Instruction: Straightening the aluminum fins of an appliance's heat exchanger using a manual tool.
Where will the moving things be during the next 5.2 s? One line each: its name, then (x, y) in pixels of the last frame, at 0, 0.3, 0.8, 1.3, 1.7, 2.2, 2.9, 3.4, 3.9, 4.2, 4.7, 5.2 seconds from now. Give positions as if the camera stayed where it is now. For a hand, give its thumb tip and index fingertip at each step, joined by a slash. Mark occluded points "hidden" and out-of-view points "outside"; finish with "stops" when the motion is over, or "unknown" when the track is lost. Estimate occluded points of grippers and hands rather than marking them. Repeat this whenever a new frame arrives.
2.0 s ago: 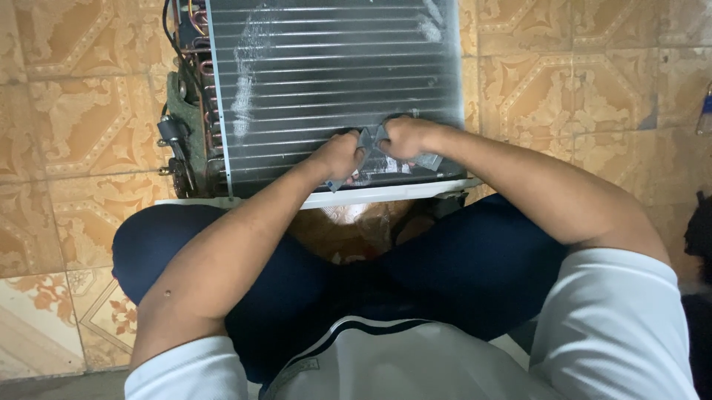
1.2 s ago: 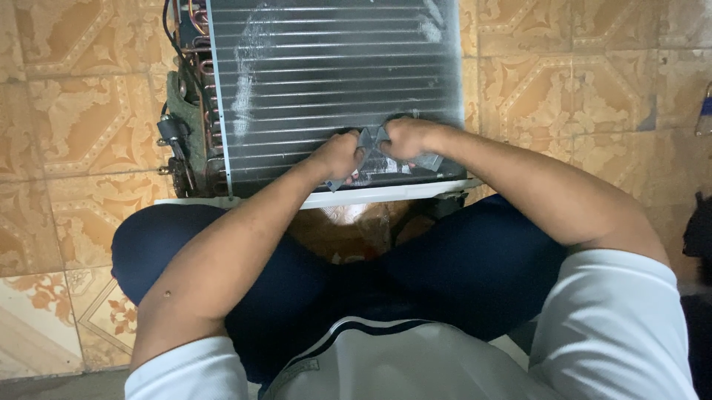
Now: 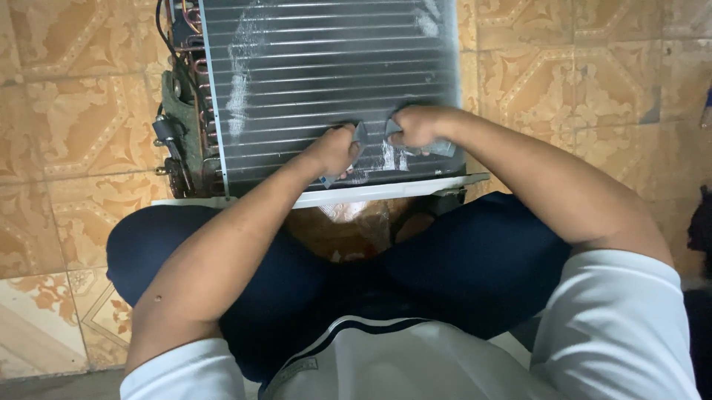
flat gray metal fin tool: (421, 138) (418, 137) (412, 138) (410, 140) (408, 140) (410, 130) (404, 140) (404, 141) (403, 143) (402, 143) (398, 143) (405, 133)
left hand: (356, 146)/(355, 147) (361, 145)/(361, 145) (366, 146)/(364, 146) (365, 148)/(365, 147) (366, 148)/(364, 146) (369, 137)/(367, 136) (360, 145)/(357, 144) (359, 143)/(357, 145) (359, 144)/(357, 144) (358, 145)/(356, 147) (362, 146)/(359, 148) (364, 142)/(363, 137)
right hand: (392, 143)/(406, 142) (390, 141)/(407, 144) (385, 143)/(401, 144) (387, 143)/(403, 150) (385, 140)/(400, 148) (383, 134)/(393, 131) (382, 140)/(390, 140) (381, 139)/(389, 139) (381, 141)/(389, 140) (379, 142)/(389, 145) (378, 142)/(392, 152) (377, 137)/(388, 139)

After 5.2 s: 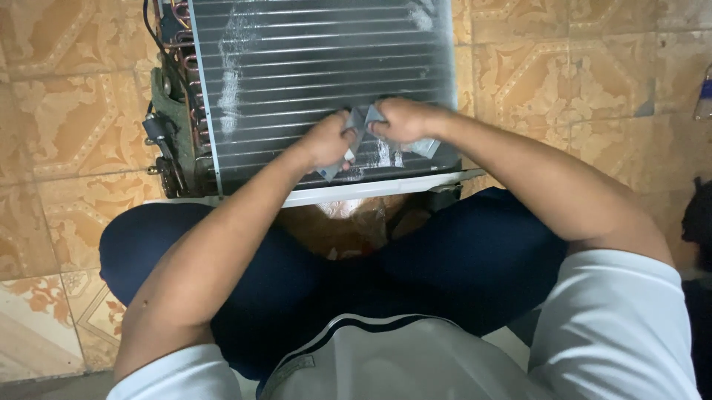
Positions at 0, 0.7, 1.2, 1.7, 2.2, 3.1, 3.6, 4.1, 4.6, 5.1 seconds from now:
flat gray metal fin tool: (344, 144) (340, 151) (347, 151) (354, 151) (356, 151) (360, 155) (360, 159) (353, 151) (354, 156) (355, 157)
flat gray metal fin tool: (402, 131) (416, 129) (419, 129) (413, 131) (413, 132) (412, 137) stops
left hand: (360, 141)/(359, 135) (353, 144)/(351, 145) (361, 150)/(357, 146) (365, 145)/(364, 140) (367, 146)/(367, 143) (375, 146)/(375, 149) (374, 146)/(376, 151) (364, 149)/(363, 149) (371, 152)/(367, 137) (368, 154)/(368, 143)
right hand: (373, 135)/(384, 137) (389, 132)/(404, 134) (391, 137)/(406, 137) (388, 135)/(405, 139) (386, 136)/(404, 141) (384, 147)/(405, 152) (382, 146)/(394, 151) (389, 139)/(406, 149) (387, 143)/(406, 151) (386, 145)/(405, 153)

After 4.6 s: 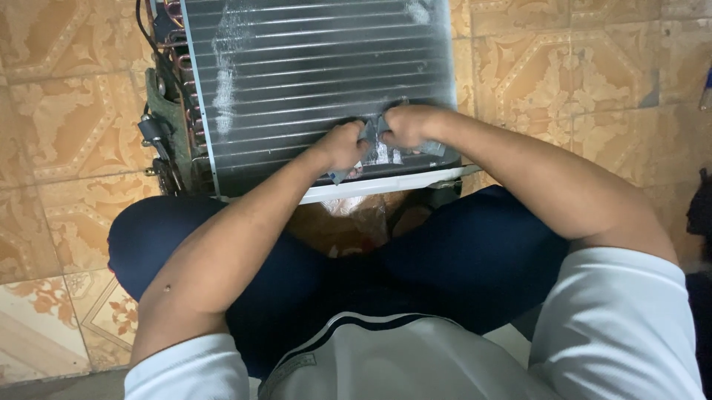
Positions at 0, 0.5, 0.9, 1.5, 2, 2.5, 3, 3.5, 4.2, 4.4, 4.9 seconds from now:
left hand: (370, 150)/(366, 135) (367, 151)/(367, 140) (372, 143)/(376, 148) (370, 144)/(374, 148) (371, 145)/(374, 149) (367, 139)/(366, 135) (367, 154)/(367, 156) (366, 147)/(371, 150) (364, 147)/(364, 145) (367, 156)/(368, 153) (369, 155)/(369, 158)
right hand: (387, 140)/(406, 148) (386, 142)/(405, 150) (382, 145)/(397, 147) (382, 145)/(389, 146) (382, 143)/(388, 148) (383, 130)/(394, 124) (387, 144)/(401, 149) (384, 146)/(401, 156) (392, 143)/(410, 141) (388, 148)/(409, 155) (383, 147)/(406, 158)

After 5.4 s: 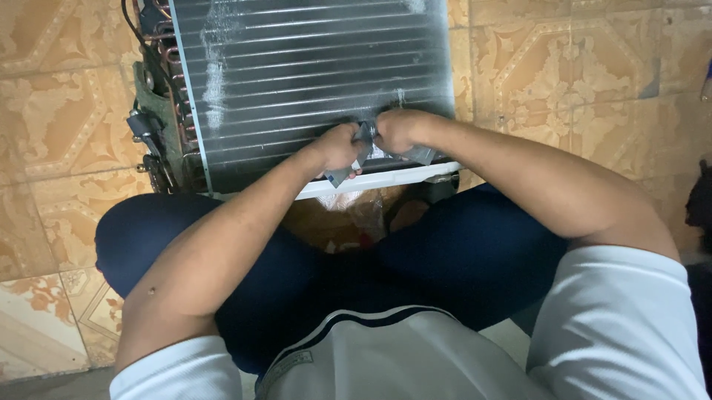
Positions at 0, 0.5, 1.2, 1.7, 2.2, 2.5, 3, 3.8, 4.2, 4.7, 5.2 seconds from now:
flat gray metal fin tool: (402, 142) (410, 142) (407, 137) (407, 137) (407, 135) (407, 136) (409, 126) stops
left hand: (365, 148)/(369, 154) (367, 146)/(373, 146) (365, 160)/(366, 154) (362, 151)/(366, 151) (362, 146)/(367, 145) (364, 144)/(369, 137) (363, 150)/(364, 142) (365, 146)/(368, 138) stops
right hand: (379, 142)/(397, 151) (382, 146)/(400, 153) (382, 145)/(402, 147) (384, 139)/(401, 146) (383, 137)/(400, 146) (381, 135)/(399, 149) (385, 122)/(399, 134) (382, 131)/(395, 142) (381, 131)/(397, 137) (381, 126)/(395, 132) (378, 124)/(390, 129)

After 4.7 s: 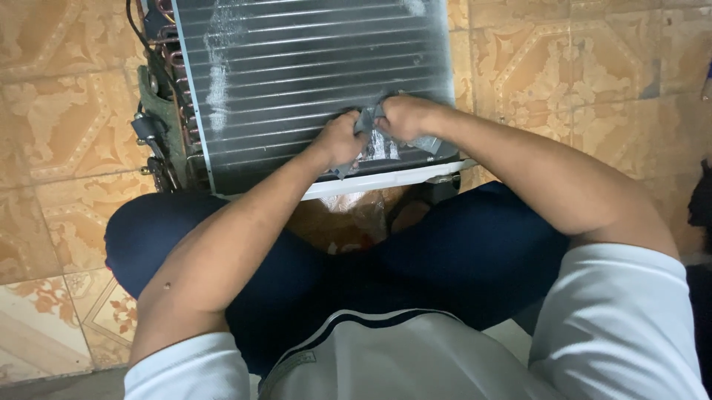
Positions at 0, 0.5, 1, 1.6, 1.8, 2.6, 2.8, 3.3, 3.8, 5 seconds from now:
flat gray metal fin tool: (354, 144) (354, 146) (347, 143) (351, 152) (353, 153) (336, 142) (331, 139) (313, 119) (341, 153) (351, 155)
flat gray metal fin tool: (407, 128) (406, 128) (408, 130) (404, 135) (405, 135) (413, 125) (413, 121) (420, 96) (408, 127) (410, 134)
left hand: (365, 140)/(368, 136) (365, 139)/(370, 135) (358, 138)/(360, 134) (360, 149)/(365, 144) (363, 147)/(370, 144) (344, 138)/(348, 132) (337, 138)/(340, 126) (312, 134)/(330, 121) (351, 150)/(352, 144) (361, 151)/(361, 152)
right hand: (381, 127)/(395, 133) (378, 125)/(389, 130) (384, 127)/(397, 137) (381, 135)/(394, 143) (379, 135)/(392, 145) (389, 123)/(403, 132) (390, 121)/(405, 124) (387, 118)/(410, 112) (383, 127)/(392, 124) (386, 138)/(401, 141)

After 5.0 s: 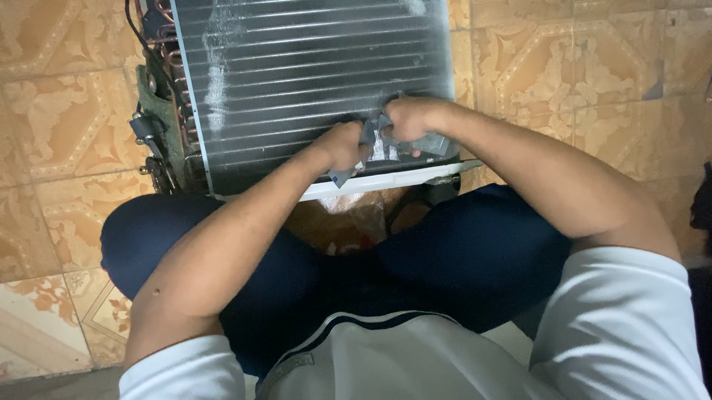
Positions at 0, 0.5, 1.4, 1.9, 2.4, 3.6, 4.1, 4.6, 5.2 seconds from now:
flat gray metal fin tool: (354, 154) (356, 153) (357, 153) (357, 152) (357, 153) (357, 158) (339, 144) (353, 154) (355, 154)
left hand: (364, 150)/(364, 151) (363, 147)/(363, 147) (364, 149)/(363, 146) (364, 147)/(365, 148) (365, 149)/(366, 149) (371, 148)/(372, 148) (353, 145)/(351, 137) (364, 155)/(365, 148) (368, 157)/(369, 150)
right hand: (388, 137)/(404, 140) (388, 137)/(403, 139) (387, 133)/(401, 140) (389, 134)/(403, 140) (388, 137)/(404, 144) (385, 135)/(393, 142) (387, 122)/(402, 123) (386, 137)/(400, 139) (386, 137)/(402, 141)

